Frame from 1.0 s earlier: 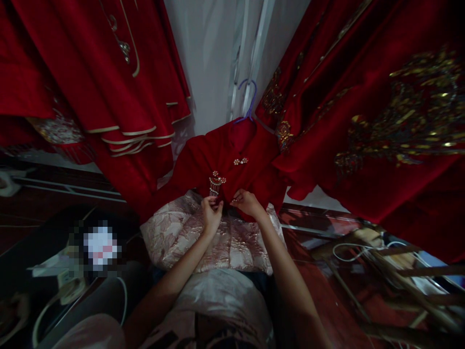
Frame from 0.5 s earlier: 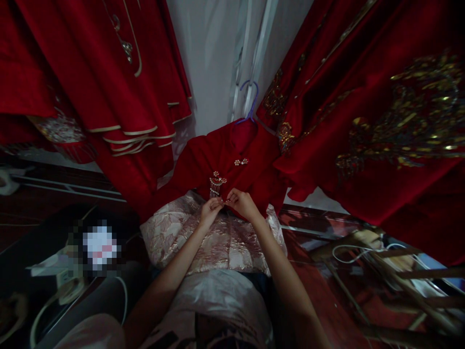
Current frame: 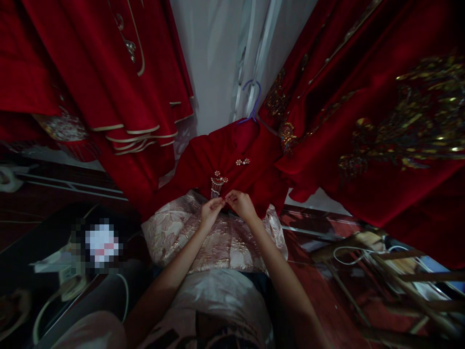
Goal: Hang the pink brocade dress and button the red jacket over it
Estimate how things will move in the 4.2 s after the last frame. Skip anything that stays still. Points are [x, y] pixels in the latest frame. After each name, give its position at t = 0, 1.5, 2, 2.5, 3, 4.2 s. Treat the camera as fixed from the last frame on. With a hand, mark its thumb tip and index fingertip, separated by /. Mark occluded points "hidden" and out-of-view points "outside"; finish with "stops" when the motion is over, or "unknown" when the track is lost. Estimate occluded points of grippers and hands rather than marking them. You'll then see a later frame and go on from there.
left hand: [225, 203]/[222, 199] [223, 202]/[223, 201] [227, 205]/[226, 200] [227, 203]/[224, 203] [222, 179]/[224, 178] [248, 167]/[249, 163]
right hand: [229, 201]/[225, 199] [231, 200]/[227, 199] [232, 200]/[231, 197] [230, 201]/[230, 199] [249, 214]/[245, 209] [265, 224]/[260, 219]

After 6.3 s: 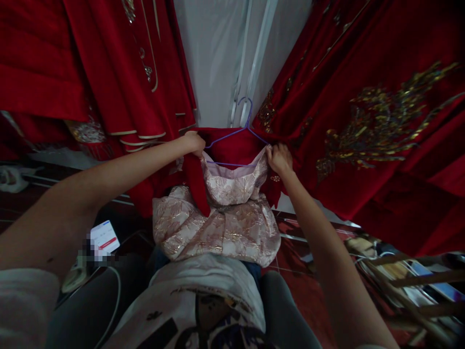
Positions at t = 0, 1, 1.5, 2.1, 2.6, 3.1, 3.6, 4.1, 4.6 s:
red jacket with pearl clasps: [231, 147] [203, 177] stops
pink brocade dress: [221, 218] [220, 209] [224, 207] [227, 218] [229, 217] [229, 217] [229, 217] [227, 210] [227, 205]
left hand: [220, 141]/[211, 144] [203, 149]/[195, 152] [189, 153]/[190, 159] [244, 174]/[242, 177] [233, 180]/[231, 183] [238, 180]/[236, 183] [240, 181]/[238, 183] [225, 161]/[230, 166] [181, 148]/[185, 152]
right hand: [269, 148]/[273, 149] [276, 171]/[276, 172] [286, 158]/[283, 158] [264, 180]/[261, 184] [302, 173]/[295, 170] [303, 174]/[296, 172] [289, 161]/[284, 164] [269, 153]/[269, 154] [272, 151]/[272, 155]

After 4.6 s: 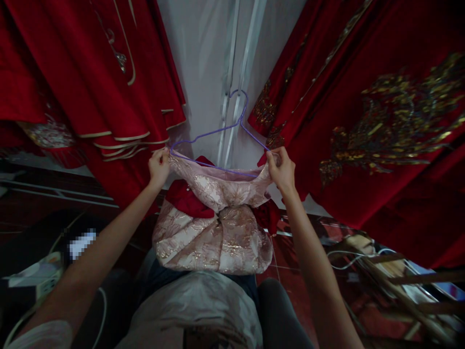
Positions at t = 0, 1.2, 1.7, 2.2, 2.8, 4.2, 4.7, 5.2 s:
red jacket with pearl clasps: [189, 200] [189, 200] [194, 201] [183, 168] [181, 189] [217, 174] [228, 161] [235, 159]
pink brocade dress: [218, 219] [218, 219] [218, 220] [219, 220] [218, 224] [215, 245] stops
left hand: [166, 151]/[171, 154] [183, 140]/[185, 148] [191, 198]/[192, 180] [172, 127]/[169, 137] [178, 147]/[169, 148] [229, 144]/[224, 135] [220, 149]/[220, 138] [222, 153]/[219, 139]

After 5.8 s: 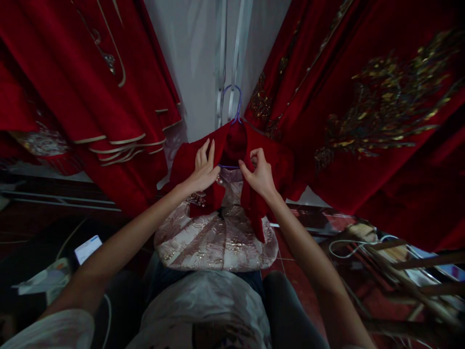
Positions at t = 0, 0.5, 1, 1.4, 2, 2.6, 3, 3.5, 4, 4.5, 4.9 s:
red jacket with pearl clasps: [231, 155] [232, 176] [232, 178] [231, 181] [231, 181] [231, 181] [230, 181] [231, 181] [232, 181] [232, 174] [232, 180]
left hand: [215, 166]/[215, 140] [216, 151]/[217, 139] [218, 154]/[216, 142] [216, 163]/[215, 171] [224, 178]/[221, 175] [224, 178]/[224, 174] [222, 178]/[224, 175] [224, 178]/[227, 176] [228, 178]/[230, 174] [235, 183]/[237, 174] [227, 183]/[237, 184]
right hand: [242, 162]/[250, 159] [223, 176]/[229, 167] [225, 171]/[227, 166] [224, 171]/[227, 166] [228, 175]/[229, 170] [229, 175]/[230, 173] [228, 175]/[229, 173] [229, 175]/[232, 172] [230, 178]/[237, 169] [254, 193]/[249, 169] [248, 202]/[242, 196]

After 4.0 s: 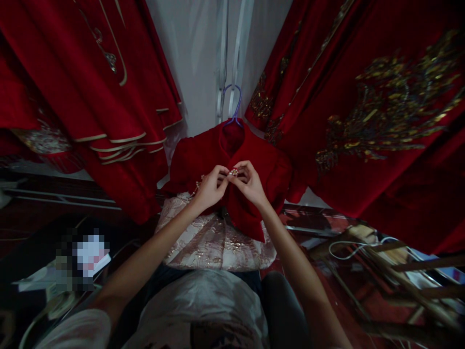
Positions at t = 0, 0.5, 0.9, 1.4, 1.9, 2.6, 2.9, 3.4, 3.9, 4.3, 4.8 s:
red jacket with pearl clasps: [231, 180] [232, 174] [231, 180] [230, 178] [228, 172] [227, 170] [226, 170] [226, 169] [226, 169] [227, 173] [227, 174]
left hand: [227, 178]/[230, 174] [234, 183]/[237, 174] [226, 183]/[237, 184] [217, 196]/[216, 196] [212, 187]/[205, 181] [209, 186]/[209, 178] [211, 187]/[212, 179] [211, 185]/[210, 181] [208, 185]/[209, 181] [206, 201]/[208, 196] [210, 208]/[213, 200]
right hand: [230, 178]/[236, 169] [253, 193]/[248, 169] [247, 202]/[241, 196] [218, 203]/[220, 196] [221, 189]/[221, 183] [220, 183]/[218, 176] [221, 183]/[220, 177] [217, 183]/[214, 177] [215, 182]/[213, 177] [225, 196]/[220, 195] [226, 209]/[224, 210]

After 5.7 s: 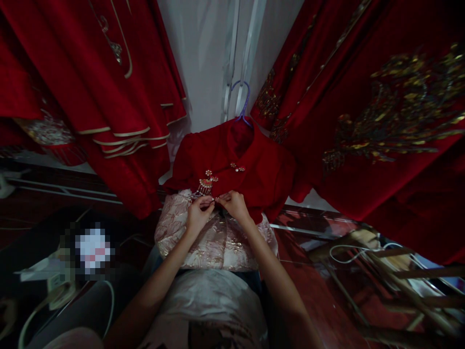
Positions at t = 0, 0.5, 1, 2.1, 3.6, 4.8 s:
left hand: [214, 203]/[212, 199] [214, 202]/[213, 199] [212, 202]/[212, 199] [213, 203]/[211, 202] [236, 175]/[239, 170] [234, 167]/[237, 166]
right hand: [217, 199]/[220, 199] [217, 198]/[219, 199] [217, 199]/[218, 199] [217, 203]/[218, 201] [238, 228]/[234, 223] [246, 182]/[245, 181]

